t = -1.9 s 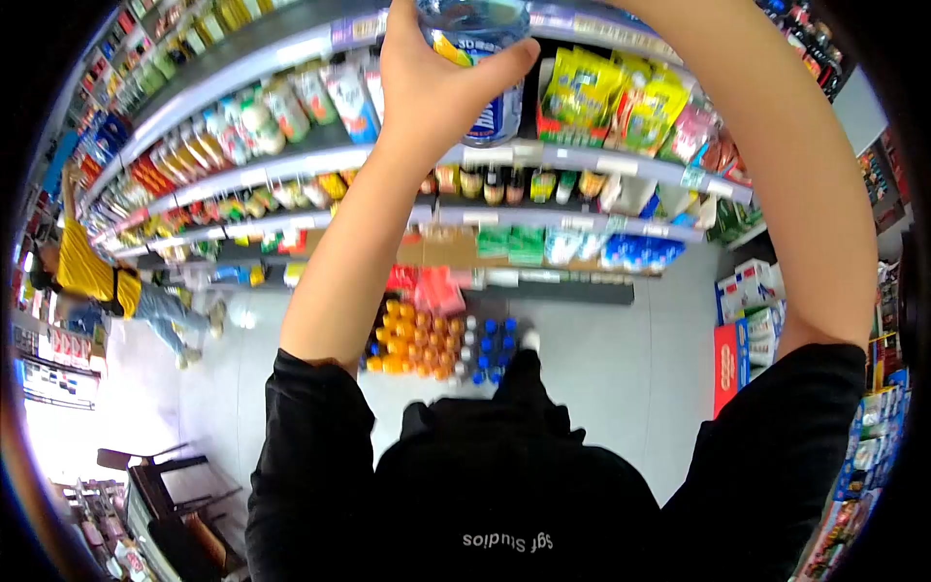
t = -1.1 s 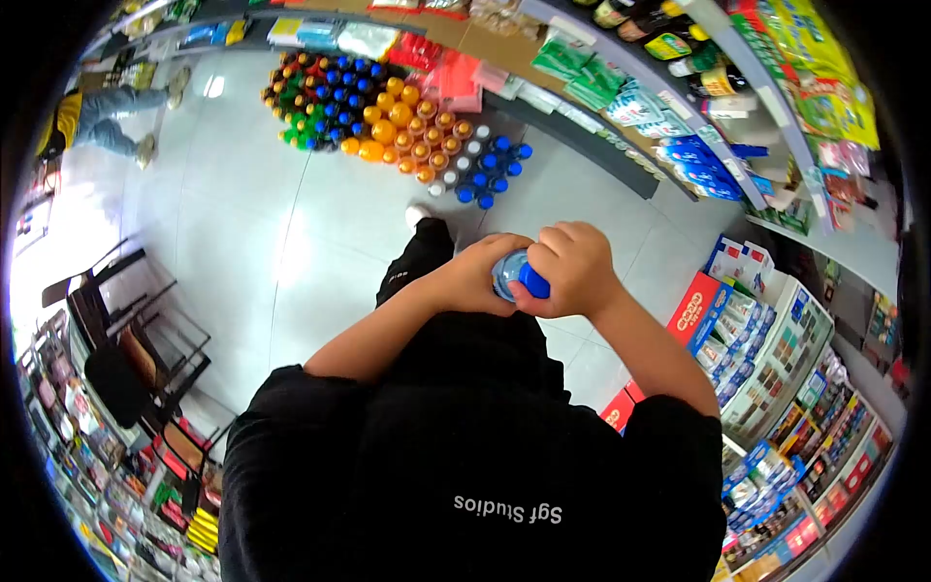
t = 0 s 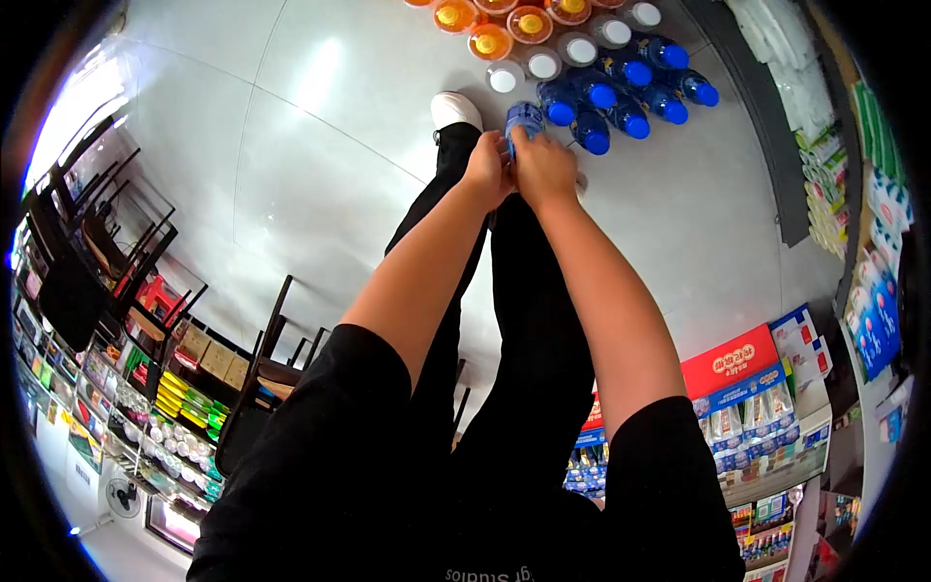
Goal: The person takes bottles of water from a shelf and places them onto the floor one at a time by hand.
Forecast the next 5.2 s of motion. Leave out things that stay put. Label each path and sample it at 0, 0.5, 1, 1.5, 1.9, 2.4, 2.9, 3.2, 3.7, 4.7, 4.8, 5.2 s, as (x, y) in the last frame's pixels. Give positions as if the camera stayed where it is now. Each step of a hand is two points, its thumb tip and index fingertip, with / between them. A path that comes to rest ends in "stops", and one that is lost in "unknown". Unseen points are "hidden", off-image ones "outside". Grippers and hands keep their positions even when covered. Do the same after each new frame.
blue drink bottle with dark blue cap: (524, 131) (524, 117) (532, 124) (550, 135) stops
left hand: (498, 134)/(518, 136) (503, 124)/(522, 127) (513, 135)/(525, 144) (655, 228)/(626, 127) unknown
right hand: (520, 155)/(524, 139) (523, 137)/(524, 130) (528, 182)/(537, 142) (720, 324)/(778, 262) unknown

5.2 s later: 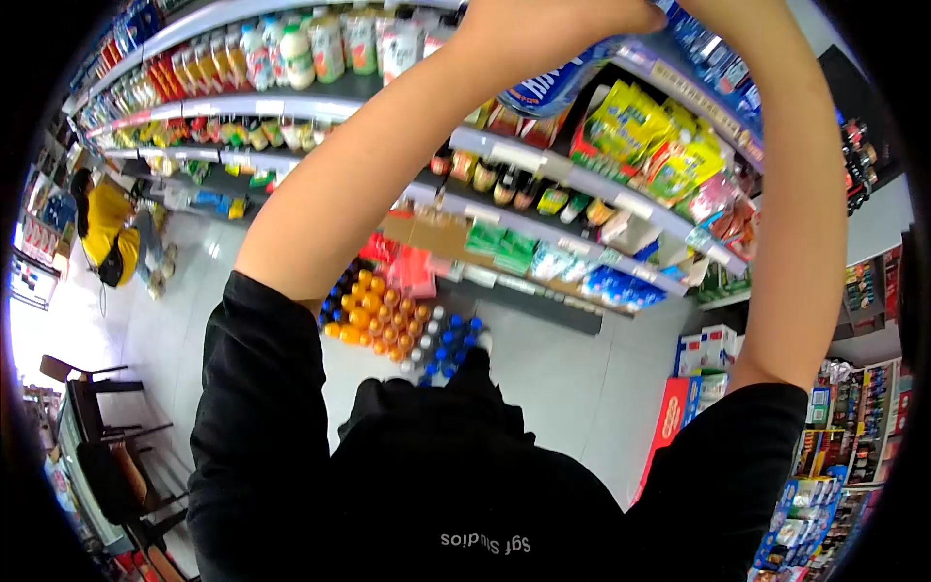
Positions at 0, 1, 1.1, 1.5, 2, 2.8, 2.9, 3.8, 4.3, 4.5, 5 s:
blue drink bottle with dark blue cap: (567, 70) (463, 399) (458, 399) (445, 397) (441, 388) stops
left hand: (657, 11)/outside (467, 416)/(459, 388) (457, 421)/(447, 401) (438, 404)/(441, 405) (438, 395)/(438, 395) (445, 393)/(445, 394) (446, 389)/(447, 390) (511, 301)/(516, 255) (522, 194)/(542, 119) (558, 90)/(576, 25) outside
right hand: outside (462, 407)/(471, 393) (459, 412)/(469, 400) (443, 405)/(454, 399) (437, 394)/(448, 391) (443, 398)/(454, 389) (447, 395)/(457, 387) (519, 301)/(524, 254) (527, 207)/(556, 121) (582, 104)/(612, 26) outside

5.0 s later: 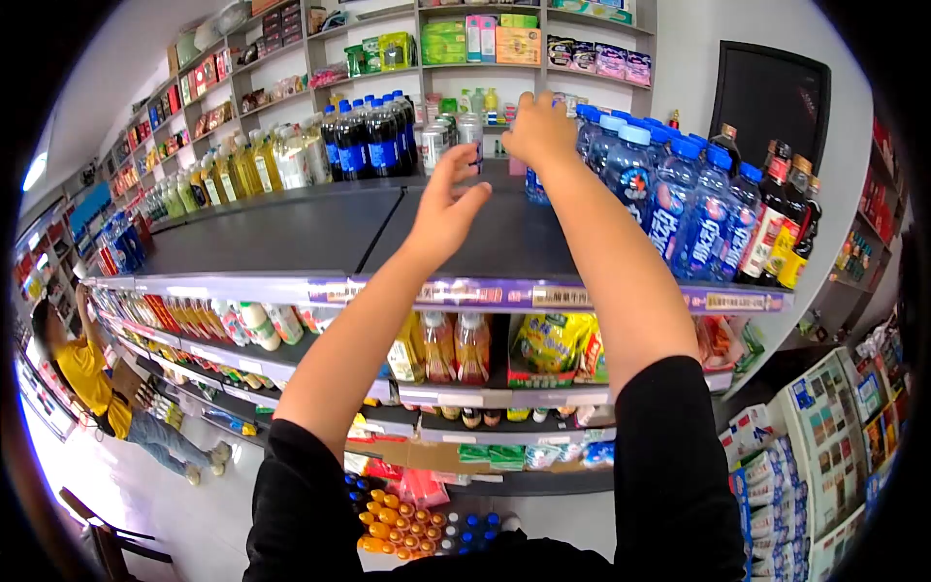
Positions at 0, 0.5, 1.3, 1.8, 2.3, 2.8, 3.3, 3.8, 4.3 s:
blue drink bottle with dark blue cap: (538, 172) (535, 159) (528, 173) (365, 491) (408, 533) (468, 523) (480, 513) stops
left hand: (484, 190)/(475, 148) (527, 171)/(501, 146) (546, 153)/(519, 112) (381, 471)/(323, 374) (440, 548)/(419, 504) (488, 536)/(470, 526) (487, 522)/(485, 517) (479, 515)/(482, 512) (484, 527)/(489, 525)
right hand: (514, 135)/(532, 97) (522, 112)/(529, 102) (501, 121)/(512, 108) (285, 450)/(333, 425) (410, 538)/(415, 516) (472, 529)/(477, 518) (486, 515)/(488, 506) (482, 512)/(478, 505) (488, 515)/(486, 505)

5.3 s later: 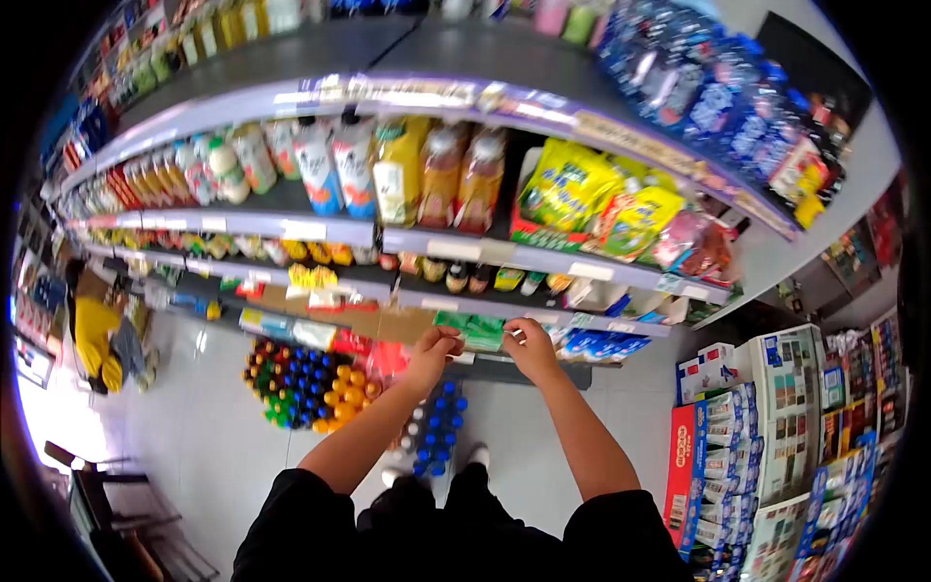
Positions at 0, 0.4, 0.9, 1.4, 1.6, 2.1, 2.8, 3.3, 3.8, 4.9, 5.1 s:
dark-label drink bottle with pale blue cap: (672, 80) (672, 80) (671, 56) (642, 58) (650, 56) (661, 45) (523, 309) (476, 412) (498, 424) (479, 409) (480, 409)
left hand: (451, 340)/(457, 334) (562, 206)/(571, 201) (672, 84)/(652, 49) (696, 71)/(651, 25) (704, 77)/(660, 24) (729, 94)/(677, 19) (560, 372)/(532, 291) (475, 439)/(458, 389) (496, 434)/(498, 431) (475, 415)/(482, 409) (479, 414)/(486, 411)
right hand: (505, 338)/(508, 328) (663, 228)/(666, 210) (737, 50)/(741, 18) (687, 14)/(696, 6) (698, 2)/outside (722, 30)/(730, 15) (540, 344)/(579, 310) (459, 424)/(473, 402) (498, 425)/(510, 415) (478, 410)/(487, 403) (481, 411)/(491, 406)

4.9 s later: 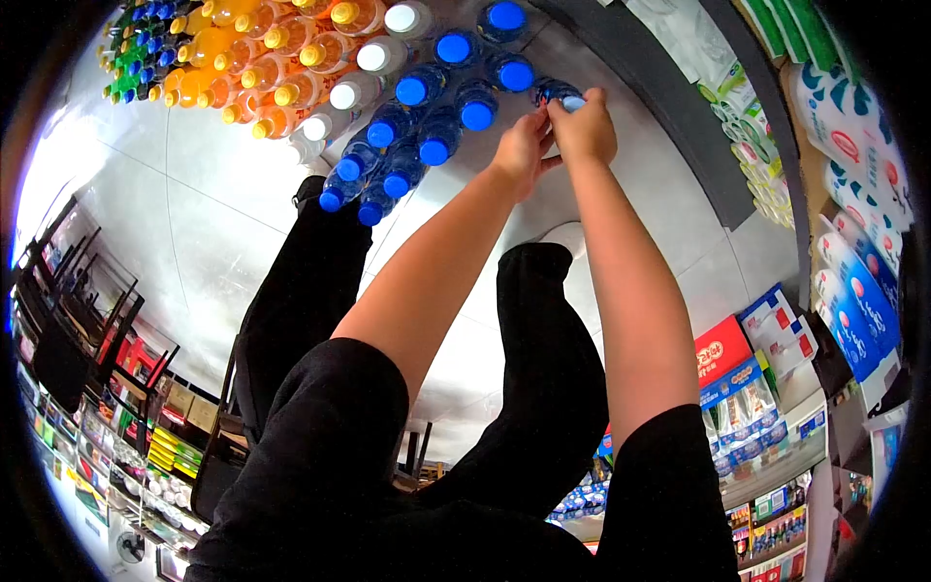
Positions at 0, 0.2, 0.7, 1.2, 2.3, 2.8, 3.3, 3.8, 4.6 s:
left hand: (539, 111)/(564, 106) (551, 116)/(573, 120) (624, 153)/(639, 136) unknown
right hand: (552, 101)/(586, 99) (559, 110)/(591, 112) (638, 175)/(652, 151) unknown

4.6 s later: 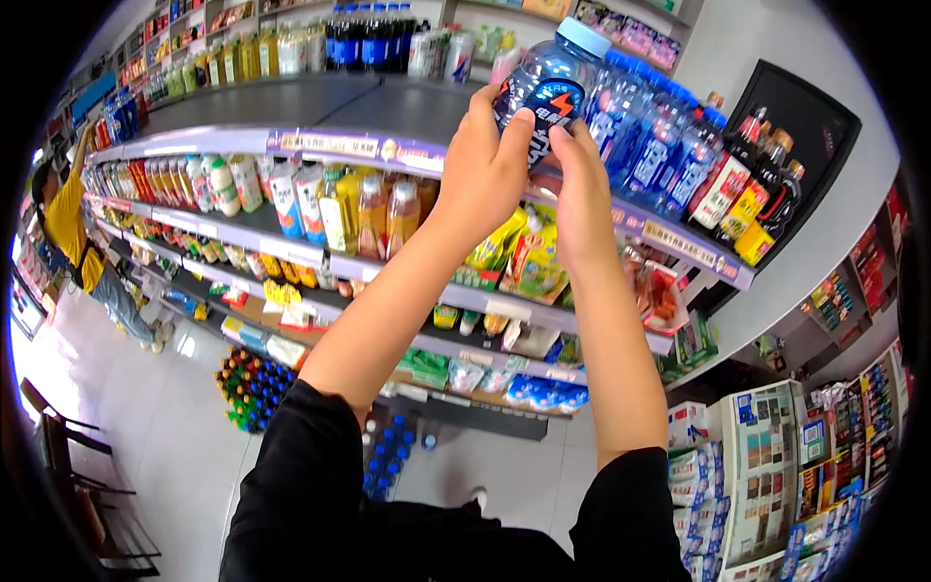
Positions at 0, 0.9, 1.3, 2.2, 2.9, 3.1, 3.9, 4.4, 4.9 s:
dark-label drink bottle with pale blue cap: (541, 96) (441, 433) (432, 460) (420, 459) stops
left hand: (523, 114)/(497, 96) (431, 433)/(430, 416) (422, 459)/(425, 455) (414, 462)/(421, 464) (414, 449)/(419, 448) (413, 439)/(415, 435) (398, 361)/(402, 333) (416, 327)/(421, 289) (417, 310)/(422, 269)
right hand: (556, 131)/(544, 111) (451, 430)/(459, 416) (432, 465)/(439, 453) (420, 466)/(425, 455) (418, 454)/(421, 446) (420, 440)/(423, 434) (481, 362)/(472, 331) (516, 338)/(508, 296) (523, 329)/(522, 287)

